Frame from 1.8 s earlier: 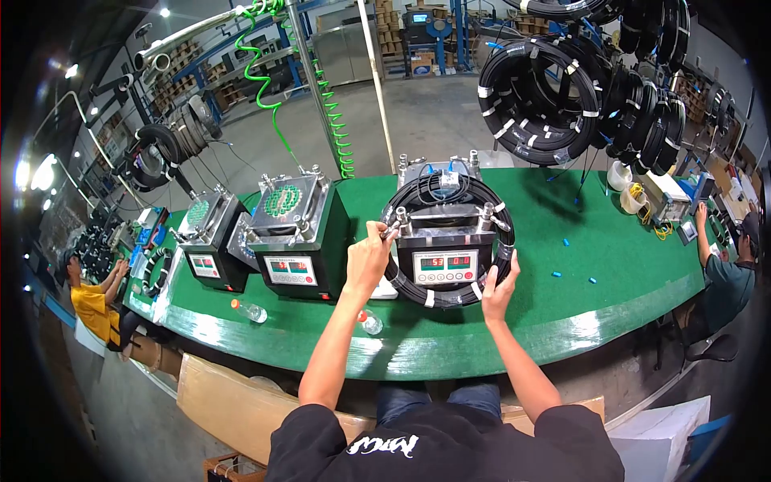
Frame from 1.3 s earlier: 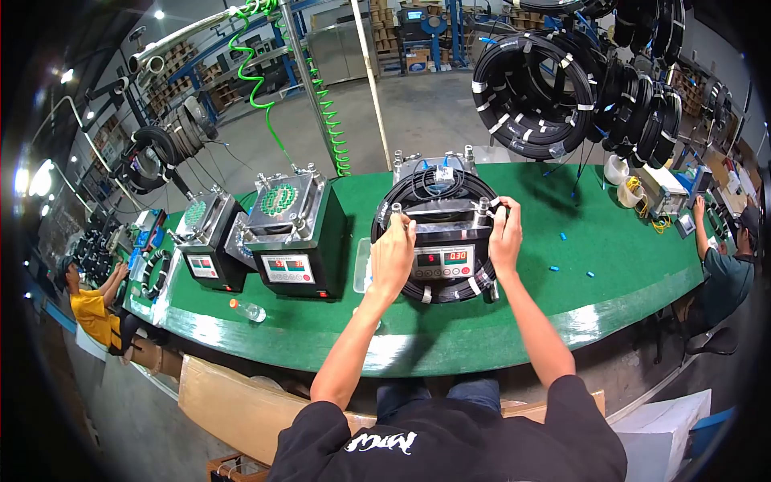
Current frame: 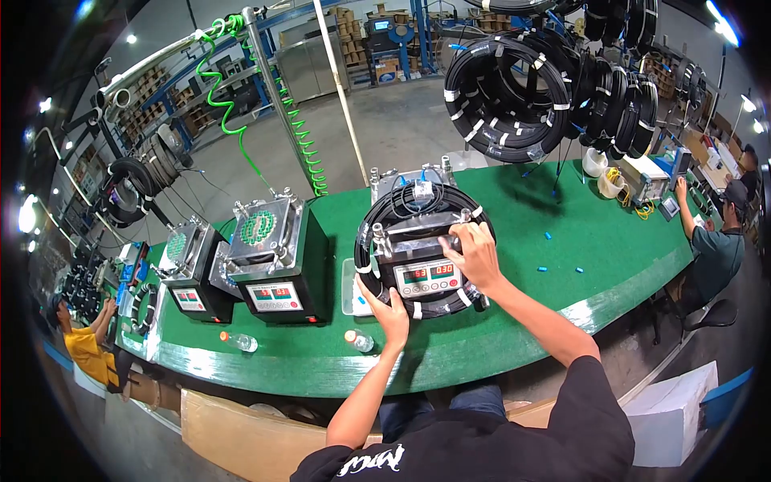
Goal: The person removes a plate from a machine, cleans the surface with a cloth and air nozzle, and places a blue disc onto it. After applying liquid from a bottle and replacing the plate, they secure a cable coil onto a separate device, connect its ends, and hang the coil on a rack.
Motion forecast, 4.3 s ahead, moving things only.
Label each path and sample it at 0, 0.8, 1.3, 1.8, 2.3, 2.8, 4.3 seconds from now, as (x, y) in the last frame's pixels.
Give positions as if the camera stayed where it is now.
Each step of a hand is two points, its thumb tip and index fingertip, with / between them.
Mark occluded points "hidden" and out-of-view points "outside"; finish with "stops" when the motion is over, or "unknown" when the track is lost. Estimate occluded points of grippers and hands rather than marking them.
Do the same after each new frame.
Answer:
black cable coil with blue connectors: (425, 251) (425, 249) (426, 250) (423, 251) (423, 254) (427, 251) (441, 370)
left hand: (393, 290)/(358, 275) (392, 290)/(358, 275) (375, 283)/(353, 266) (403, 185)/(397, 175) (403, 176)/(390, 180) (360, 258)/(365, 256) (386, 368)/(395, 378)
right hand: (446, 238)/(454, 232) (432, 179)/(425, 172) (452, 181)/(459, 175) (459, 211)/(470, 206) (454, 211)/(464, 208) (485, 243)/(476, 241) (479, 352)/(475, 357)

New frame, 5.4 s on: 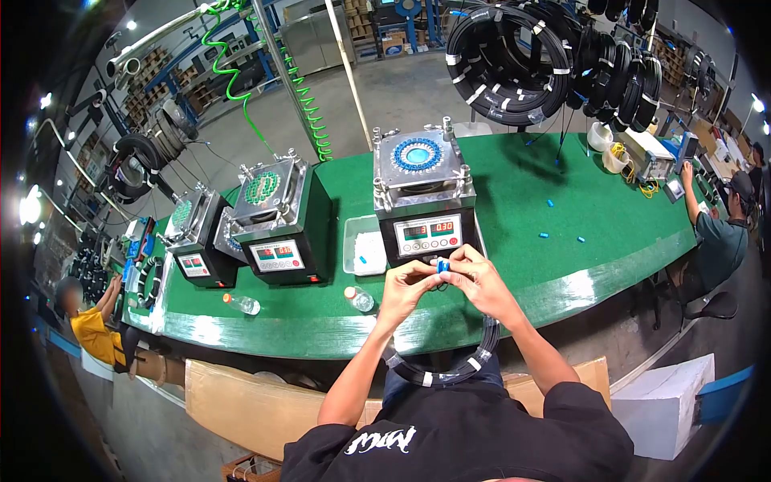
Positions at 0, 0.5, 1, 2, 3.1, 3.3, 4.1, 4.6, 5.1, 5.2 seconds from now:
black cable coil with blue connectors: (440, 328) (438, 326) (423, 327) (429, 324) (440, 324) (440, 324) (423, 327) (422, 328) (428, 322) (431, 322)
left hand: (439, 278)/(438, 272) (442, 276)/(441, 271) (371, 255)/(375, 248) (370, 242)/(370, 239) (446, 271)/(451, 263) (445, 274)/(452, 263) (364, 254)/(371, 248) (367, 253)/(374, 250) (375, 243)/(367, 241) (390, 248)/(380, 242)
right hand: (442, 277)/(439, 267) (441, 267)/(439, 264) (440, 286)/(432, 279) (449, 284)/(441, 277) (452, 283)/(449, 289) (452, 283)/(451, 293) (442, 288)/(437, 273) (454, 288)/(456, 276) (452, 286)/(452, 282) (449, 286)/(449, 283)

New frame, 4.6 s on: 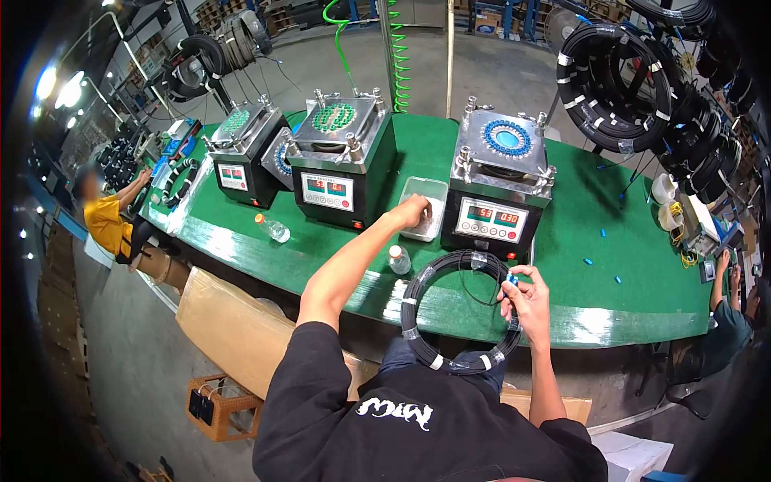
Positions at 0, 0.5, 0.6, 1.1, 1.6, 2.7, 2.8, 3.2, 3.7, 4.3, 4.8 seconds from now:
black cable coil with blue connectors: (460, 312) (468, 309) (473, 310) (479, 314) (479, 316) (468, 313) (468, 312) (467, 313) (465, 312) (478, 335) (507, 350)
left hand: (420, 217)/(426, 216) (440, 211)/(433, 206) (458, 222)/(450, 212) (503, 268)/(505, 261) (494, 268)/(502, 266) (445, 289)/(444, 250) (441, 288)/(445, 250) (448, 283)/(447, 249) (439, 285)/(442, 257) (449, 312)/(461, 277) (481, 319)/(506, 289)
right hand: (505, 283)/(510, 273) (504, 281)/(505, 277) (503, 280)/(502, 277) (502, 281)/(495, 280) (499, 283)/(496, 281) (457, 344)/(447, 336) (469, 352)/(449, 339) (498, 338)/(466, 315) (498, 292)/(513, 279) (514, 325)/(531, 305) (544, 356)/(562, 337)

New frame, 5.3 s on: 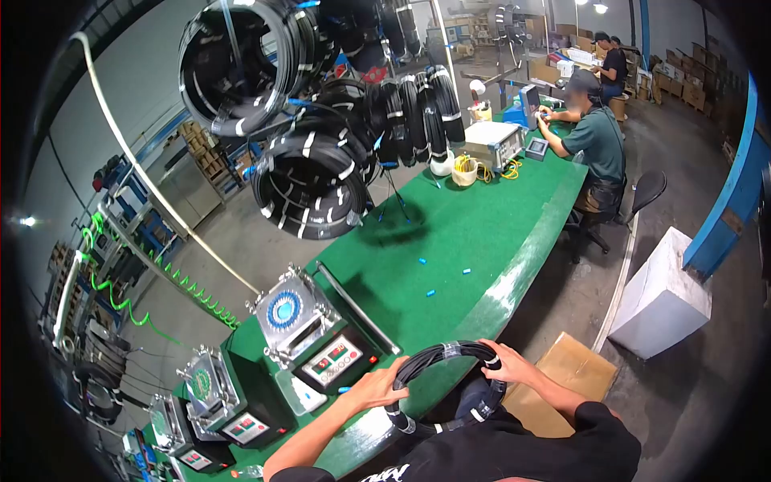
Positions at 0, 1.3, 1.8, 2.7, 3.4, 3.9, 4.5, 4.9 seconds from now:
black cable coil with blue connectors: (446, 388) outside (411, 5) outside hidden hidden hidden hidden
left hand: (407, 390)/(406, 359) outside outside (341, 44)/(330, 38) (128, 403)/(127, 387) outside/(161, 476) outside outside
right hand: (484, 371)/(480, 341) outside (417, 14)/(426, 7) outside (150, 332)/(140, 334) (167, 428)/(162, 432) (169, 469)/(167, 472) (166, 478)/(167, 480)

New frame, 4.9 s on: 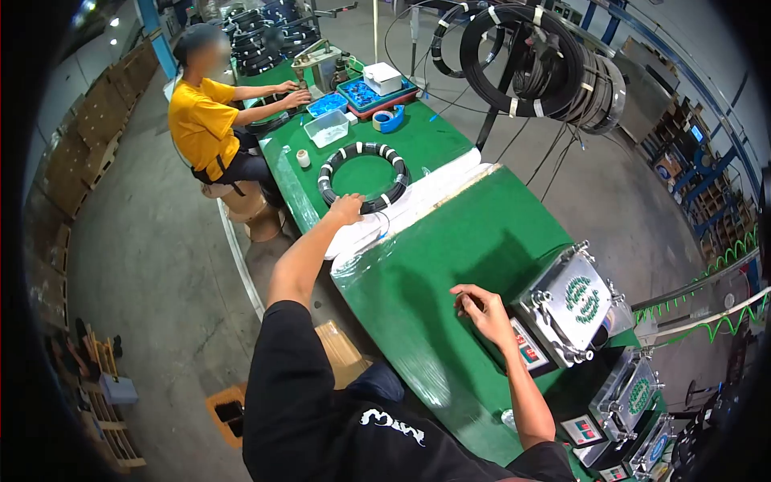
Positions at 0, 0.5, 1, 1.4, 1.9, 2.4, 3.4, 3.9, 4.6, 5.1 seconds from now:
black cable coil with white tape bands: (363, 178) (358, 174) (364, 235) (459, 375) (482, 399) (487, 393) (497, 373) (550, 354) (547, 342) (547, 343)
left hand: (362, 220)/(361, 198) (366, 201)/(363, 187) (380, 199)/(375, 191) (489, 341)/(505, 336) (473, 369)/(501, 347) (490, 318)/(483, 324) (462, 297)/(477, 309) (534, 254)/(543, 261) (528, 252)/(531, 265) (546, 211)/(559, 212)
right hand: (463, 297)/(453, 291) (431, 276)/(426, 262) (438, 269)/(454, 239) (490, 367)/(518, 345) (520, 402)/(535, 383) (570, 408)/(560, 388) (562, 403)/(541, 397) (618, 378)/(597, 376) (612, 360)/(592, 364) (637, 360)/(626, 354)

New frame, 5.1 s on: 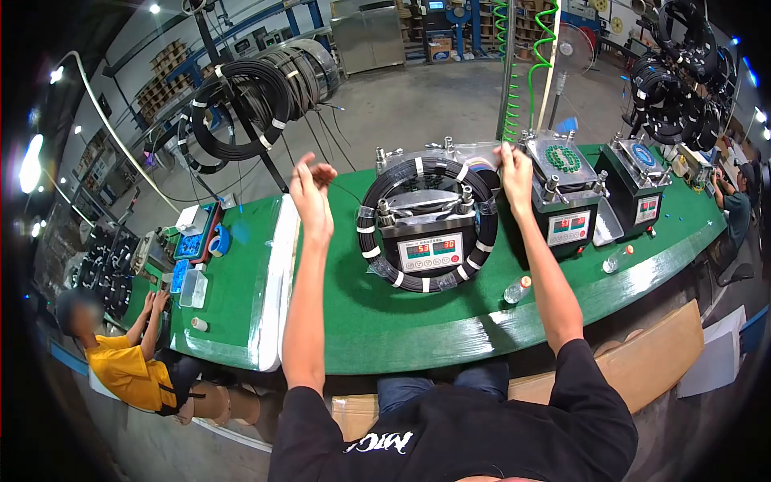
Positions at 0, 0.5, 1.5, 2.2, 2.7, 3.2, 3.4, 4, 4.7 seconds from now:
left hand: (301, 165)/(313, 155) (399, 126)/(416, 118) (453, 145)/(458, 136) (388, 72)/(402, 73) (350, 48)/(363, 47) (409, 88)/(417, 83) (409, 89)/(420, 83) (427, 112)/(438, 116) (426, 155)/(432, 154)
right hand: (503, 144)/(495, 154) (456, 122)/(445, 123) (454, 152)/(447, 166) (465, 111)/(457, 122) (461, 68)/(458, 81) (417, 94)/(427, 106) (420, 99)/(426, 112) (429, 106)/(429, 99) (444, 120)/(455, 120)

